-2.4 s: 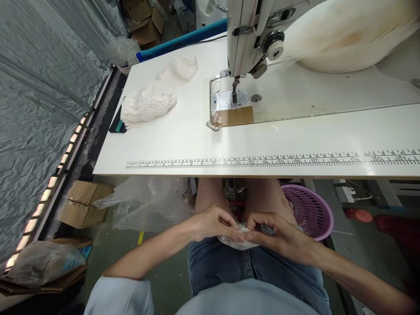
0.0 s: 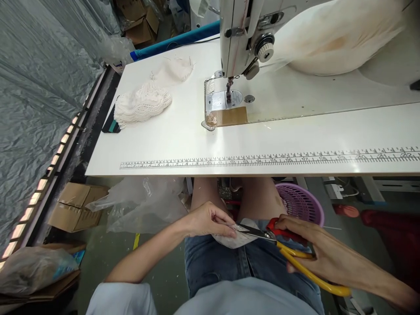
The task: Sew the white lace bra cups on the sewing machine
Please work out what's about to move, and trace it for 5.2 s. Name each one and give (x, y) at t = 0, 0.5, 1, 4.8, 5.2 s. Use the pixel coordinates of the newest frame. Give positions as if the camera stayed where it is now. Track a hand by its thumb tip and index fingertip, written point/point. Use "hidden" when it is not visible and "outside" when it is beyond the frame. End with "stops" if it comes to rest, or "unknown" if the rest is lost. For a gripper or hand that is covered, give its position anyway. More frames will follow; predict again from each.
sewn white lace bra cup: (236, 234) (237, 232) (238, 232) (211, 227) (174, 195)
red and yellow scissors: (283, 243) (282, 242) (284, 242) (370, 118) (370, 118)
left hand: (239, 238)/(240, 230) (241, 235)/(241, 227) (243, 235)/(243, 227) (217, 225)/(223, 215) (170, 193)/(179, 190)
right hand: (282, 262)/(269, 228) (279, 256)/(268, 236) (281, 254)/(277, 244) (299, 158)/(291, 151) (173, 193)/(188, 187)

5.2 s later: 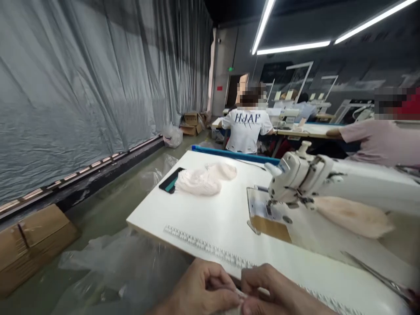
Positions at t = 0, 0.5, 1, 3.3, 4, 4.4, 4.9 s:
sewn white lace bra cup: (236, 304) (219, 166) (224, 167) (226, 169) stops
white lace cup piece: hidden hidden hidden (209, 184) (248, 236) (246, 232) (252, 231)
white lace cup piece: hidden hidden hidden outside (319, 258) (329, 255) (354, 273)
left hand: (244, 300)/(238, 299) (209, 160)/(208, 154) (214, 169)/(214, 160) (230, 189)/(228, 189) (266, 250)/(279, 240) (270, 258)/(291, 247) (283, 272)/(304, 255)
right hand: (239, 300)/(247, 300) (230, 152)/(228, 157) unknown

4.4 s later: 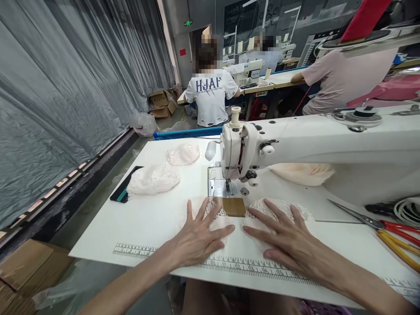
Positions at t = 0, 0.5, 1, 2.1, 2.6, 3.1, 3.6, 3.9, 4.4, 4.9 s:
white lace cup piece: (276, 219) (307, 223) stops
sheer mesh cup lining: hidden (311, 173) (333, 210) outside outside outside (295, 228) (315, 229) (315, 224) (315, 224)
sheer mesh cup lining: hidden hidden hidden hidden hidden hidden hidden hidden (295, 183) (333, 200)
left hand: (222, 242)/(239, 226) (236, 250)/(251, 229) (367, 260)/(274, 192) outside outside outside (275, 227)/(267, 212) (298, 237)/(286, 217) (305, 200)/(307, 192) unknown
right hand: (262, 248)/(244, 229) (279, 162)/(273, 161) outside/(407, 216) outside outside outside (293, 205)/(306, 211) (295, 177)/(295, 175) (284, 163)/(285, 156) (401, 211)/(369, 205)

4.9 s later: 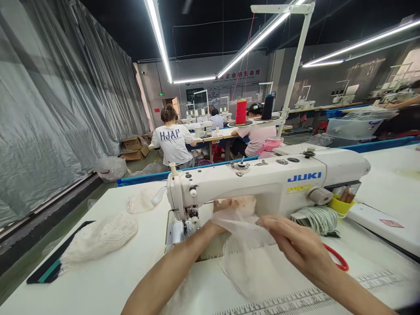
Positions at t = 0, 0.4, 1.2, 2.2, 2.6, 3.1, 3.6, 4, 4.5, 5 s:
white lace cup piece: (180, 289) (180, 289) (180, 289) (180, 289) (180, 289) (185, 276) (185, 277) (185, 260) (184, 252) (185, 253)
sheer mesh cup lining: (241, 226) outside outside (180, 284) (181, 279) (185, 288) (185, 288) (184, 273) (184, 265) (184, 268)
right hand: (270, 227)/(256, 225) outside outside (201, 262)/(199, 254) (194, 245)/(199, 253) (202, 256)/(193, 255) (209, 252)/(197, 254) (202, 237)/(194, 244) (204, 231)/(188, 233) (190, 277)/(190, 287)

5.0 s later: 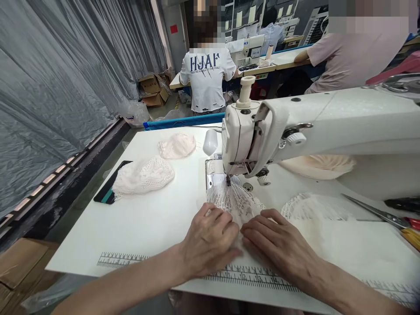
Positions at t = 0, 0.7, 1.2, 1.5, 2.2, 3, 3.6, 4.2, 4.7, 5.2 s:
white lace cup piece: (235, 208) (234, 209) (236, 209) (231, 199) (233, 184) (230, 183) (216, 171) (203, 249) outside outside
sheer mesh cup lining: (238, 224) (237, 224) (238, 223) (234, 209) (233, 187) (232, 185) (216, 170) (203, 253) outside outside
left hand: (244, 247)/(232, 231) (228, 220)/(235, 226) (234, 230)/(241, 228) (233, 224)/(238, 224) (224, 190)/(232, 186) (220, 195)/(225, 199) (223, 191)/(220, 185) (215, 218)/(210, 208) outside outside
right hand: (249, 237)/(246, 243) (254, 231)/(245, 235) (254, 237)/(244, 238) (247, 249)/(240, 222) (241, 202)/(232, 183) (244, 209)/(238, 198) (246, 200)/(240, 193) (220, 224)/(219, 212) outside outside

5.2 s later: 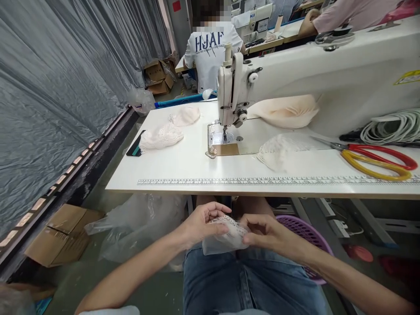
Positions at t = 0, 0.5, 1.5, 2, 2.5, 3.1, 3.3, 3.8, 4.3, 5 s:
white lace cup piece: (228, 229) (230, 230) (236, 234) (238, 235) (234, 232) (236, 235) (237, 237) (247, 244) (232, 241) (224, 233)
sheer mesh cup lining: (224, 238) (232, 234) (238, 239) (237, 240) (233, 237) (234, 239) (236, 244) (247, 251) (232, 245) (225, 237)
left hand: (235, 230)/(231, 213) (233, 240)/(232, 216) (232, 230)/(229, 229) (230, 229)/(222, 227) (232, 225)/(228, 225) (234, 236)/(227, 235) (234, 235)/(226, 235) (243, 234)/(239, 235) (235, 228)/(233, 232) (228, 223)/(225, 226)
right hand: (242, 235)/(244, 238) (235, 230)/(242, 236) (243, 238)/(244, 240) (258, 246)/(255, 246) (240, 237)/(243, 239) (255, 247)/(252, 248) (257, 250)/(254, 251) (246, 228)/(232, 218) (245, 230)/(235, 235) (242, 228)/(232, 231)

